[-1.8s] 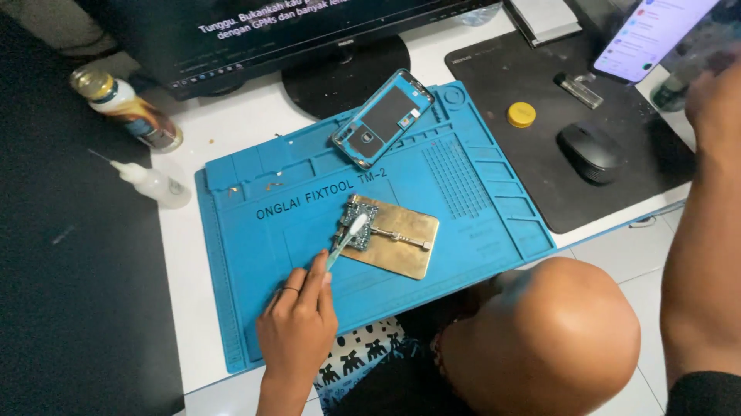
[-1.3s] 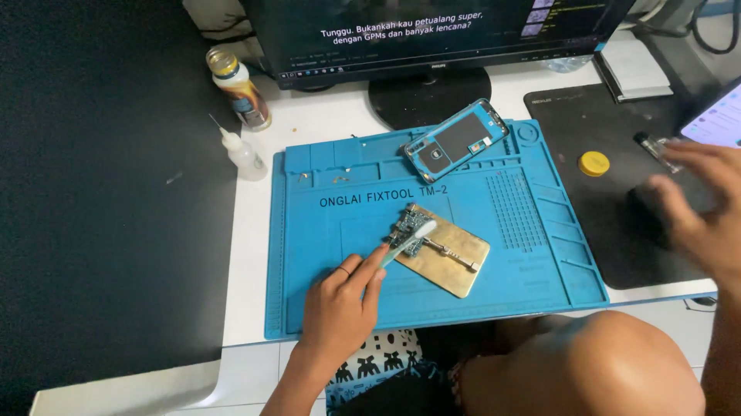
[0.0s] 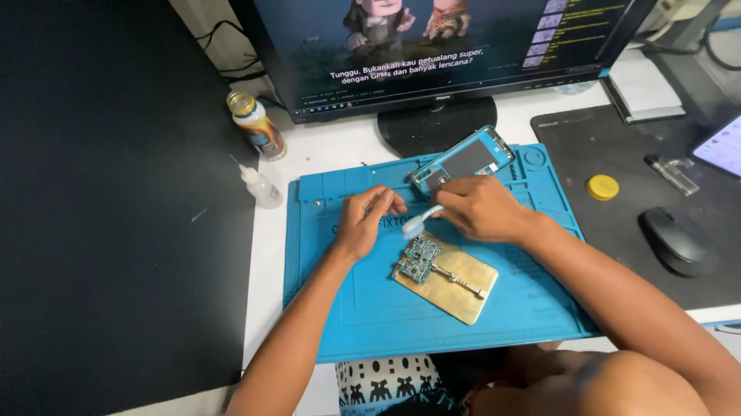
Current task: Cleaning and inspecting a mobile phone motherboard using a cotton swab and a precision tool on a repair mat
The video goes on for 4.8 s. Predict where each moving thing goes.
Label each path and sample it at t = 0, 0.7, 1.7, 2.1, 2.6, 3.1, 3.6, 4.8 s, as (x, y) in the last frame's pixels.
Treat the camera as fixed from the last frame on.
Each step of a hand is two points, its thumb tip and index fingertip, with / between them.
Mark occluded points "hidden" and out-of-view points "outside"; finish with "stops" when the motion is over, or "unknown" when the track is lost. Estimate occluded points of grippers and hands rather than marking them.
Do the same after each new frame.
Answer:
light blue toothbrush: (445, 207) (444, 228) (451, 229) (452, 230) (441, 253) (445, 243) (458, 222) (458, 226)
left hand: (391, 189)/(405, 204) (406, 201)/(431, 211) (415, 212)/(436, 209) (416, 215)/(436, 208) (414, 216)/(434, 210) (414, 214)/(435, 212) (422, 223)/(439, 214) (423, 223)/(442, 216)
right hand: (432, 211)/(449, 210) (434, 218)/(456, 222) (444, 216)/(471, 220) (444, 215)/(472, 220) (430, 233)/(459, 237) (437, 224)/(466, 230) (450, 208)/(478, 218) (449, 212)/(480, 218)

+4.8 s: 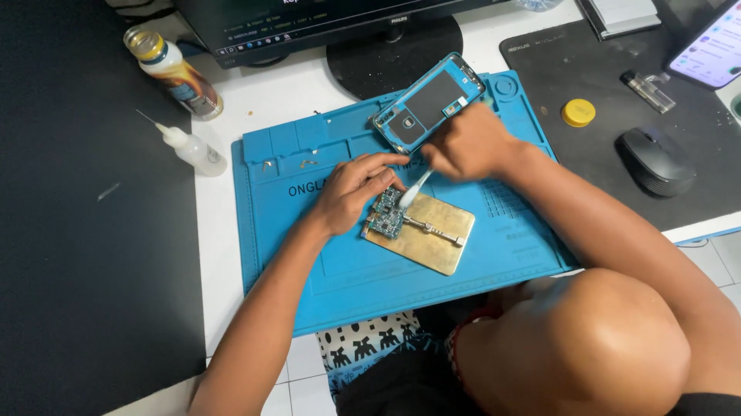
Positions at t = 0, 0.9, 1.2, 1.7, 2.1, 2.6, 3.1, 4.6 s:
light blue toothbrush: (431, 171) (412, 208) (413, 196) (410, 206) (407, 201) (422, 165) (417, 181) (412, 193)
right hand: (420, 156)/(454, 159) (406, 181)/(435, 182) (406, 175)/(435, 179) (400, 185)/(428, 185) (397, 183)/(427, 183) (413, 153)/(443, 160) (406, 167)/(436, 172) (405, 176)/(439, 179)

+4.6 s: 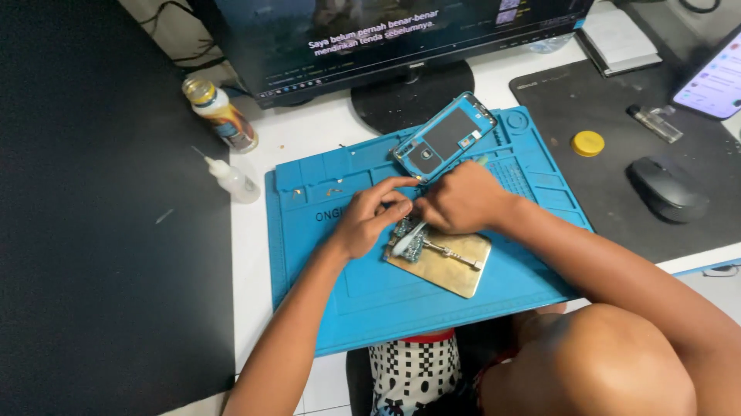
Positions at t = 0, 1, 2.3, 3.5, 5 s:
light blue toothbrush: (427, 220) (425, 172) (362, 269) (366, 265) (373, 264)
black computer mouse: (668, 188) (668, 188) (658, 179) (652, 182) (653, 183)
left hand: (409, 203)/(420, 182) (422, 215)/(425, 174) (357, 284)/(354, 265) (357, 286)/(352, 258) (363, 285)/(359, 262)
right hand: (420, 204)/(453, 207) (433, 161)/(431, 181) (636, 181)/(651, 162) (631, 180)/(647, 157) (634, 176)/(645, 160)

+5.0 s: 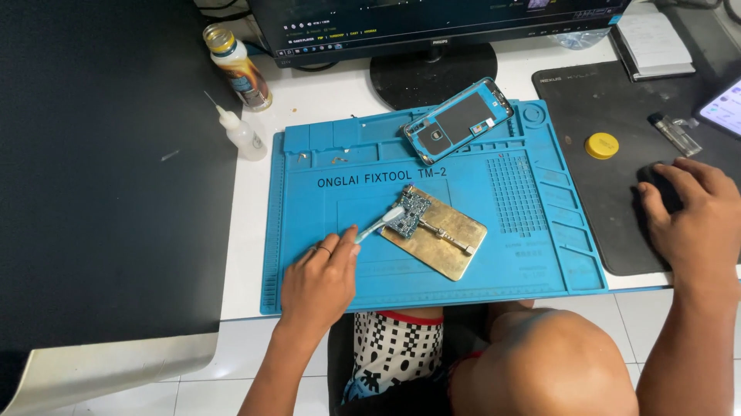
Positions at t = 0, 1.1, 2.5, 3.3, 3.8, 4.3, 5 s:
light blue toothbrush: (368, 231) (371, 236) (379, 240) (370, 232) (377, 226) (379, 234) (469, 221)
left hand: (355, 250)/(355, 227) (361, 254)/(362, 230) (365, 254)/(365, 231) (363, 251)/(362, 227) (367, 247)/(364, 224) (368, 250)/(366, 227) (443, 236)/(458, 246)
right hand: (646, 182)/(660, 167) (644, 184)/(659, 166) (641, 187)/(657, 167) (645, 186)/(679, 158) (643, 194)/(668, 162) (644, 195)/(679, 166) (458, 241)/(416, 201)

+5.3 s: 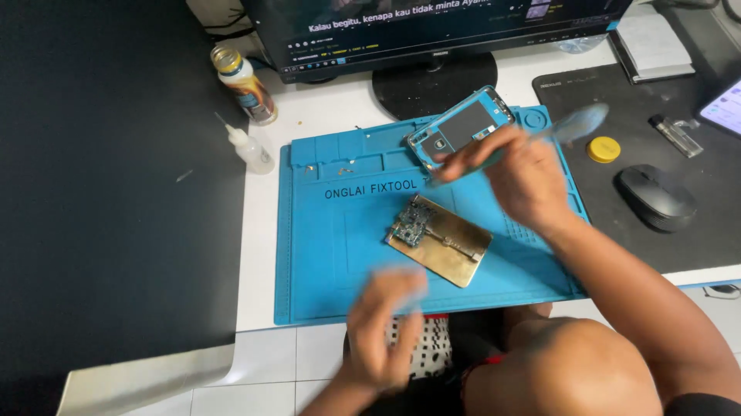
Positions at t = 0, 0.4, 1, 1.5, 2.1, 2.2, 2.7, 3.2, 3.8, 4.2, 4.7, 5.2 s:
light blue toothbrush: (521, 144) (508, 140) (516, 149) (477, 177) (443, 203) (446, 205) (453, 195) (457, 193) (443, 213) (440, 216) (447, 183) (443, 201)
left hand: (426, 312)/(436, 286) (435, 359)/(454, 355) (434, 324)/(447, 317) (426, 286)/(438, 277) (409, 241)/(413, 243) (413, 220)/(415, 219) (421, 162)/(424, 168) (424, 169)/(437, 181) (419, 163)/(437, 174) (415, 158)/(439, 174) (410, 153)/(438, 169) (413, 153)/(441, 168)
right hand: (517, 147)/(468, 168) (509, 141)/(482, 143) (526, 125)/(495, 165) (469, 156)/(485, 198) (432, 188)/(469, 201) (431, 193)/(467, 206) (442, 181)/(477, 195) (449, 178)/(483, 191) (432, 199)/(461, 209) (430, 194)/(459, 205) (433, 173)/(467, 184) (433, 185)/(468, 196)

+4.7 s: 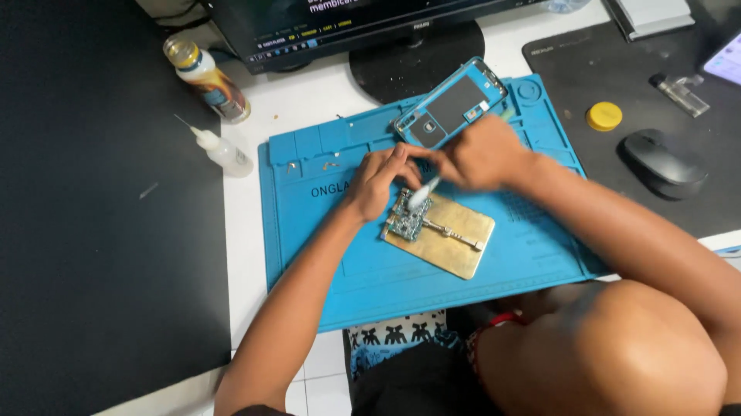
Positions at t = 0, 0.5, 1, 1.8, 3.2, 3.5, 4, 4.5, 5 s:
light blue toothbrush: (445, 176) (441, 196) (437, 180) (432, 199) (433, 203) (429, 207) (445, 182) (443, 184) (442, 201)
left hand: (402, 147)/(433, 162) (406, 147)/(437, 160) (404, 151)/(431, 149) (406, 151)/(431, 150) (409, 152)/(434, 157) stops
right hand: (429, 166)/(466, 175) (429, 179)/(468, 188) (420, 172)/(453, 175) (422, 180)/(459, 185) (422, 184)/(455, 193) (420, 187)/(456, 195) (433, 168)/(467, 178) (430, 174)/(466, 182) (433, 179)/(468, 184)

